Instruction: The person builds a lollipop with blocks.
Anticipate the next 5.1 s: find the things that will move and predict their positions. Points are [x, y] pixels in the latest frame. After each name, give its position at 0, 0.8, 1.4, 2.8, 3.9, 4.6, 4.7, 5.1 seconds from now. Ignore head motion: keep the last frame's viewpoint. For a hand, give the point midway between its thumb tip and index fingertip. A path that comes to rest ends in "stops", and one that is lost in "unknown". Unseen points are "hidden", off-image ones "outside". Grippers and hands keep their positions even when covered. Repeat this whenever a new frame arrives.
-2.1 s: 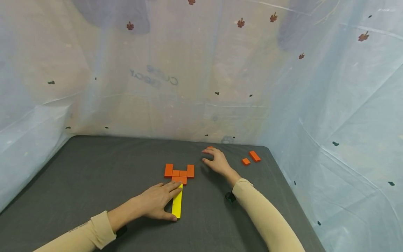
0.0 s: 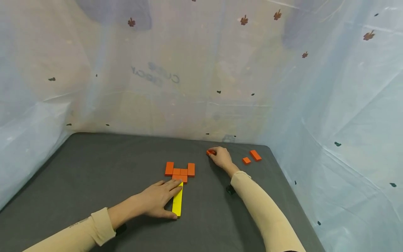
small orange square block: [210, 153] [189, 158] [179, 164] stops
left hand: [178, 203] [178, 194] [176, 192] stops
right hand: [206, 153] [185, 159] [175, 163] [174, 164] [209, 155] [243, 157] [244, 158] [245, 161]

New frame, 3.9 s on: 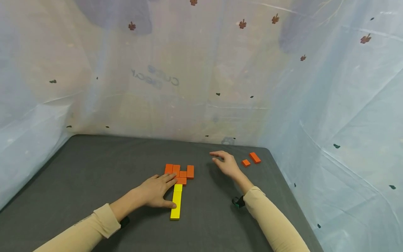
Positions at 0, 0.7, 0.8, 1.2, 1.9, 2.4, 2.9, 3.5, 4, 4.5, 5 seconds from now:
small orange square block: [246, 162] [246, 162] [246, 162] [245, 163] [243, 164] [233, 160] [216, 157] [193, 163] [184, 166] stops
right hand: [208, 157] [242, 159] [243, 160] [244, 163] [241, 165] [231, 161] [213, 159] [190, 164] [182, 166] stops

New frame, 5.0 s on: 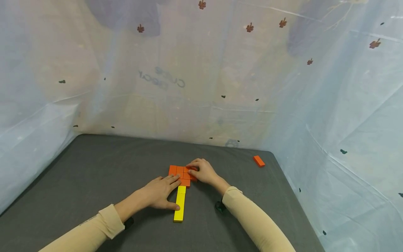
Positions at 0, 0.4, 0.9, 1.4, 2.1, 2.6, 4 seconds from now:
orange rectangular block: [259, 161] [259, 161] [259, 161] [259, 161] [259, 161] [259, 160] [242, 153]
right hand: [185, 170] [185, 169] [201, 158] [236, 153] [260, 157] [259, 162] [241, 155]

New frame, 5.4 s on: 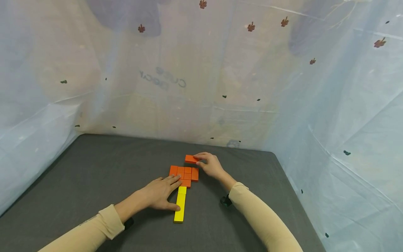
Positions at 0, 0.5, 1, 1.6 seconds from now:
orange rectangular block: [192, 159] [188, 162] [185, 164] [185, 164]

